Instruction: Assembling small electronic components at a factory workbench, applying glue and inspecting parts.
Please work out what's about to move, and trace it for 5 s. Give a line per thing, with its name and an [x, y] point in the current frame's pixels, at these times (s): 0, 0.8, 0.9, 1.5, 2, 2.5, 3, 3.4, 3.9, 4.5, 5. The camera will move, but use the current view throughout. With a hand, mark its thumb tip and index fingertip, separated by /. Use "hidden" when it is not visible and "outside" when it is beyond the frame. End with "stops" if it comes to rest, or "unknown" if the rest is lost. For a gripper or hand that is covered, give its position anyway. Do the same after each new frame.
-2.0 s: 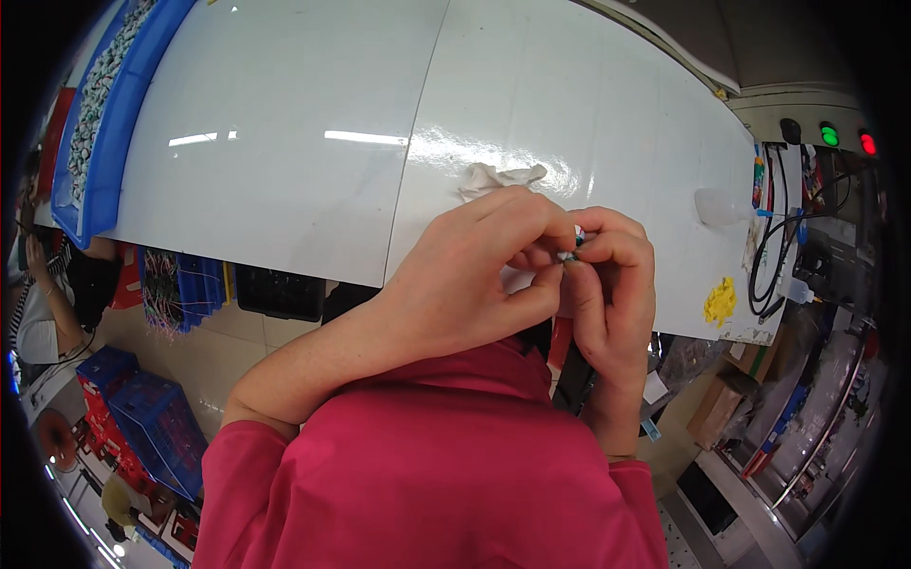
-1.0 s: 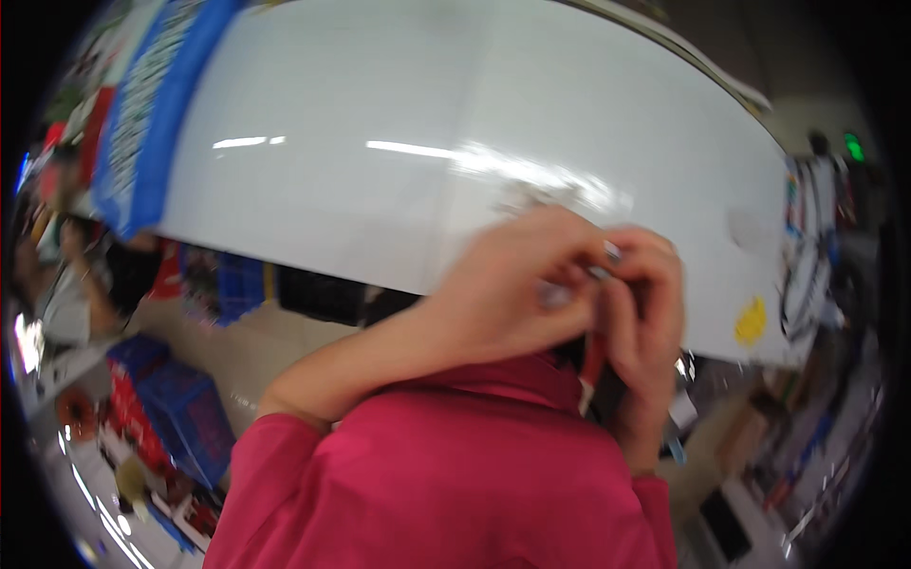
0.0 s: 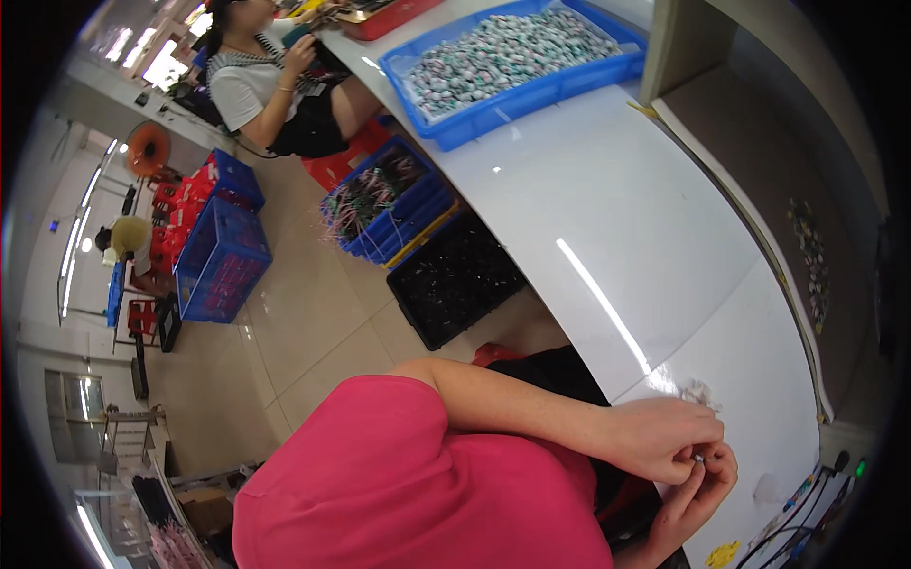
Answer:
small white and teal figurine: [699, 458] hidden hidden outside [599, 464] [574, 454] [657, 451] [652, 464] [645, 458] stops

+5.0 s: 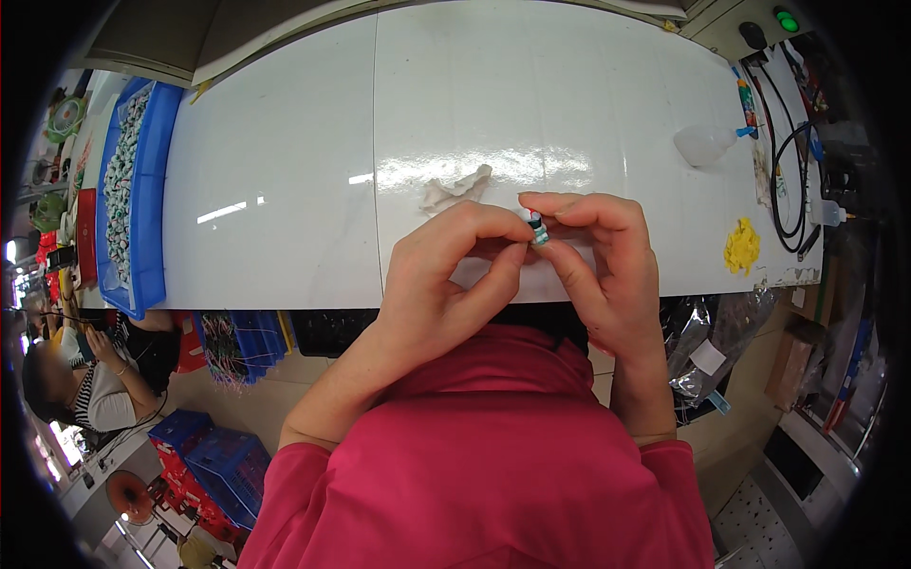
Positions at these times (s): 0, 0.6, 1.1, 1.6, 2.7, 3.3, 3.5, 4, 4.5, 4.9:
small white and teal figurine: [535, 228] [541, 227] [548, 226] [581, 240] [568, 261] [584, 252] [592, 256] [591, 255] [564, 242] [482, 212]
left hand: [515, 249]/[526, 232] [519, 252]/[532, 232] [528, 251]/[533, 230] [569, 233]/[552, 193] [551, 239]/[564, 180] [564, 241]/[581, 190] [571, 241]/[588, 191] [571, 243]/[587, 192] [548, 249]/[564, 192] [466, 229]/[484, 195]
right hand: [546, 241]/[562, 209] [550, 244]/[568, 209] [556, 243]/[575, 208] [577, 263]/[609, 216] [557, 275]/[590, 220] [568, 270]/[602, 235] [572, 271]/[614, 238] [574, 270]/[613, 231] [582, 280]/[607, 246] [757, 183]/[783, 165]

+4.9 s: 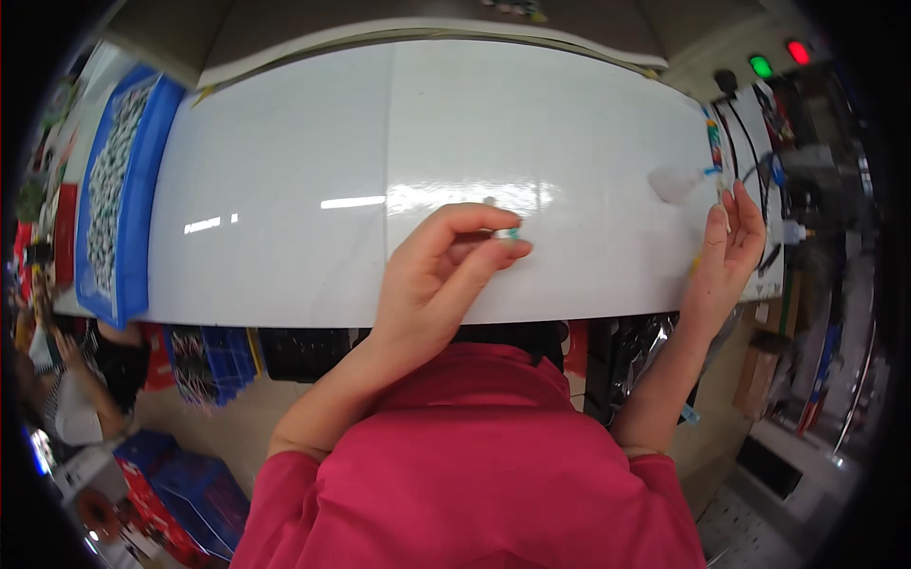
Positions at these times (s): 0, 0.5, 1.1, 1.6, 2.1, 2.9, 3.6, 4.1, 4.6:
small white and teal figurine: [507, 233] [489, 250] [486, 254] [492, 257] [497, 255] [504, 250] [501, 257] [514, 255] [518, 247]
glue bottle with blue nozzle: [673, 184] [667, 172] [641, 293] [613, 296] [615, 293] [670, 176] stops
left hand: [494, 247]/[508, 220] [481, 264]/[490, 234] [482, 264]/[487, 242] [483, 268]/[489, 247] unknown
right hand: [716, 210]/[739, 193] [649, 180]/[665, 158] [582, 317]/[612, 274] [557, 323]/[586, 282] [565, 318]/[588, 277] [668, 223]/[707, 206] [494, 273]/[518, 253] [509, 268]/[531, 249] [516, 263]/[534, 242]

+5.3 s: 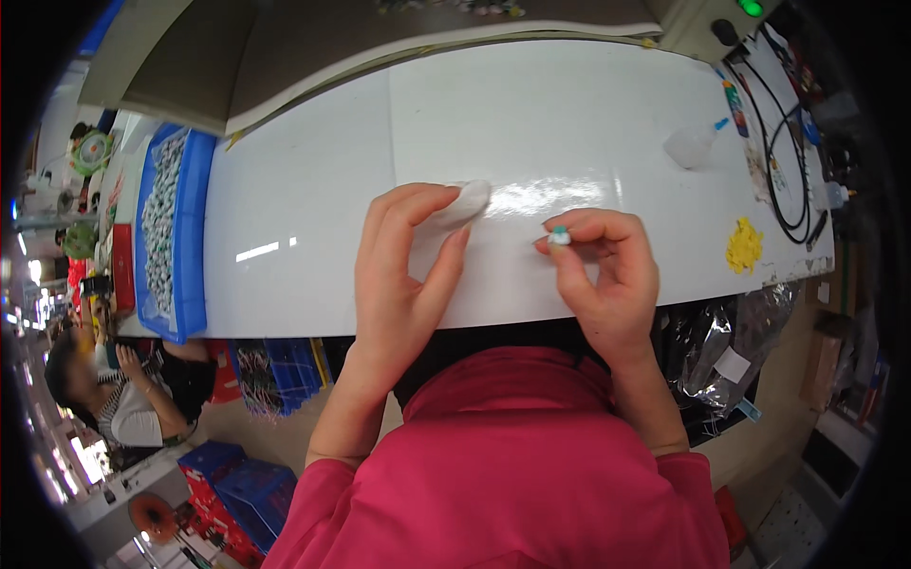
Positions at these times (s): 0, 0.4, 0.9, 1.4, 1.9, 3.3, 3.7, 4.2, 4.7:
small white and teal figurine: [559, 236] [549, 243] [535, 257] [527, 254] [488, 285] hidden hidden hidden hidden
crumpled white tissue: [464, 203] [492, 224] [511, 248] [507, 243] [375, 249] [504, 191] [470, 94] [429, 121] [433, 134]
glue bottle with blue nozzle: [689, 147] [689, 147] [689, 147] [689, 147] [689, 147] [735, 165] [623, 143] [551, 131] [556, 126]
left hand: [456, 241]/[449, 198] [483, 245]/[493, 223] [480, 282]/[518, 254] [473, 272]/[503, 249] [468, 323]/[470, 273] [514, 208]/[506, 179] [433, 89]/[446, 72] [389, 113]/[409, 111] [396, 138]/[417, 129]
right hand: [549, 252]/[570, 229] [542, 258]/[562, 235] [533, 263]/[549, 247] [532, 264]/[550, 249] [505, 300]/[519, 280] [734, 181]/[746, 159] [540, 148]/[554, 109] [434, 143]/[452, 110] [438, 138]/[445, 126]

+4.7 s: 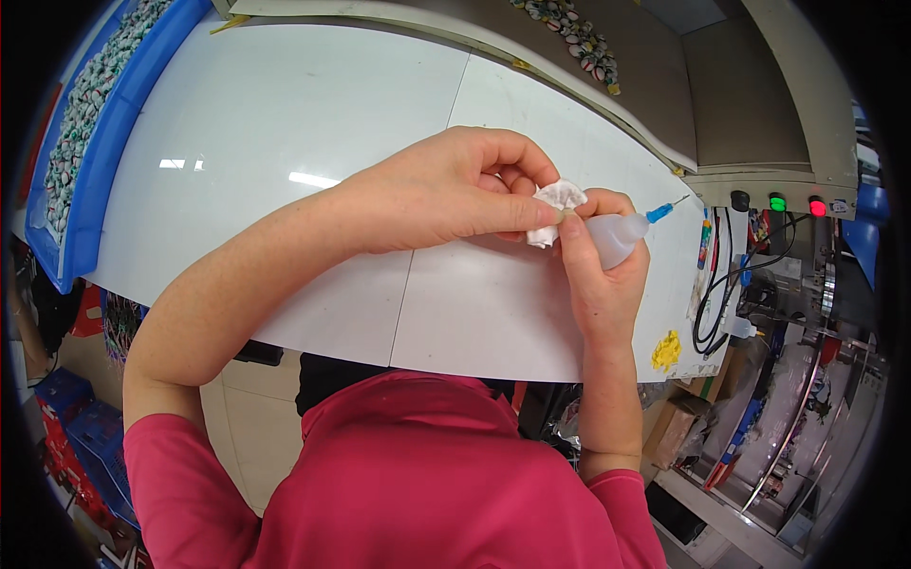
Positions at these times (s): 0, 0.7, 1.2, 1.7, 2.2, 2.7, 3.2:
crumpled white tissue: [554, 209] [548, 139] [576, 147] [564, 161] [553, 154] [547, 118] [559, 187]
glue bottle with blue nozzle: [613, 236] [574, 228] [568, 226] [567, 234] [575, 230] [560, 231] [709, 225]
left hand: [553, 214]/[548, 197] [534, 136]/[541, 120] [543, 151]/[570, 130] [543, 149]/[550, 130] [540, 153]/[548, 129] [542, 117]/[550, 103] [565, 189]/[585, 174]
right hand: [562, 220]/[571, 211] [521, 230]/[547, 207] [521, 229]/[542, 209] [516, 238]/[535, 220] [526, 237]/[542, 222] [541, 239]/[556, 212] [717, 229]/[721, 220]

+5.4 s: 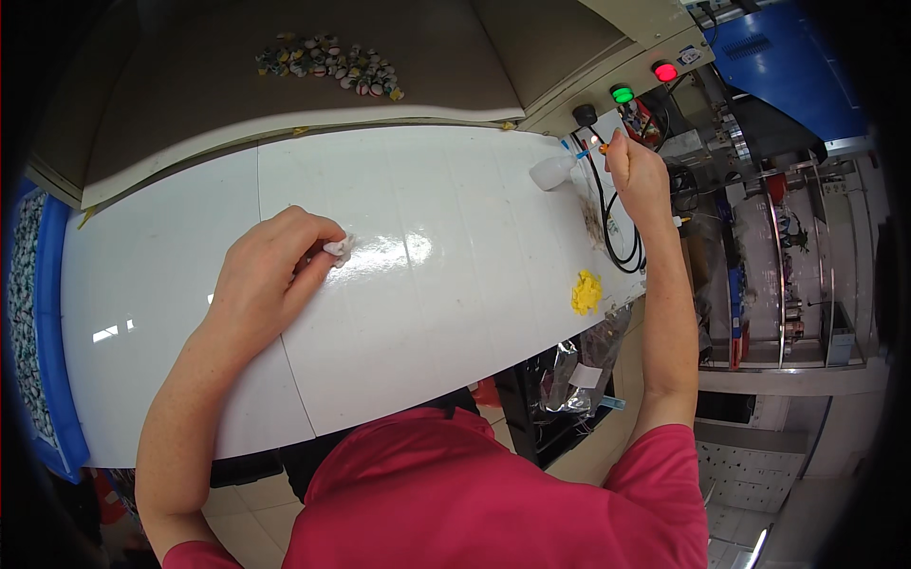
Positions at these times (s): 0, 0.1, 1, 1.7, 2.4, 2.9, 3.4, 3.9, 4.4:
crumpled white tissue: [340, 249] [340, 249] [337, 251] [448, 329] [424, 294] [457, 278] [495, 259] [517, 271] [422, 215]
glue bottle with blue nozzle: [551, 172] [551, 172] [551, 172] [551, 172] [507, 181] [384, 262] [457, 284] [458, 284] [518, 230]
colorful lighter: [605, 148] [605, 147] [590, 170] [622, 177] stops
right hand: [612, 135]/[612, 154] [613, 136]/[612, 154] [601, 165]/[594, 173] [543, 276]/[533, 252] [562, 225]/[562, 210] [485, 317]/[475, 285] [491, 349]/[484, 317] [485, 340]/[484, 315] [552, 279]/[546, 254]

